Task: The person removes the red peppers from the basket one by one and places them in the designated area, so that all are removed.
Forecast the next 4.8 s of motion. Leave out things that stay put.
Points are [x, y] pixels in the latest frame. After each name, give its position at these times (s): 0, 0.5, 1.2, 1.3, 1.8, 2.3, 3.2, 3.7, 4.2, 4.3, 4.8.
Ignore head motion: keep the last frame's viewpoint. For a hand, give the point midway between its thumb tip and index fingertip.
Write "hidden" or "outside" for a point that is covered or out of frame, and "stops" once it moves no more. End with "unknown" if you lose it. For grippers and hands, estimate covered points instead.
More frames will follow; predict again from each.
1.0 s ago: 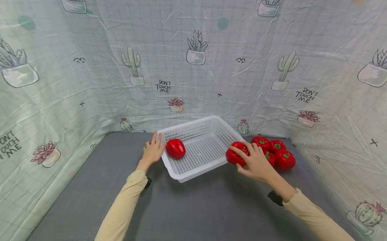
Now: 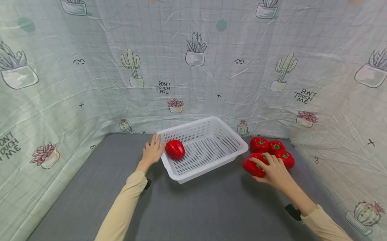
red bell pepper: [255, 165] [264, 170] [269, 174] stops
right hand: [252, 170] [261, 176] [266, 179] [266, 180] [267, 180] [266, 179] [259, 174] [253, 166] [244, 160] [242, 159] [228, 153]

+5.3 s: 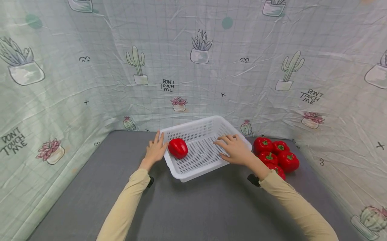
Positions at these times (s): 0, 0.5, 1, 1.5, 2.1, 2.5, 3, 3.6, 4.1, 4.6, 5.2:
right hand: [215, 149] [200, 148] [189, 146] [180, 146] [175, 148] [175, 149] [175, 151] [177, 153] [178, 153] [181, 153] [183, 151]

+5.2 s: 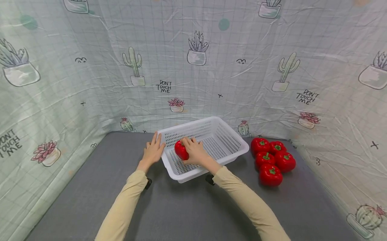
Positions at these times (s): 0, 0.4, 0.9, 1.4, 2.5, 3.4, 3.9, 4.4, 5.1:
red bell pepper: [183, 149] [186, 148] [190, 149] [199, 150] [233, 156] [275, 170] [294, 170] [297, 175] [294, 176]
right hand: [180, 152] [182, 150] [184, 154] [191, 154] [227, 160] [272, 170] [292, 171] [296, 175] [290, 177]

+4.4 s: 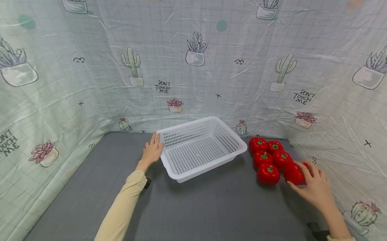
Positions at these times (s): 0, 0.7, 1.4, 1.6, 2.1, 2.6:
right hand: [293, 174] [288, 176] [284, 176] [283, 176] [282, 177] [280, 176]

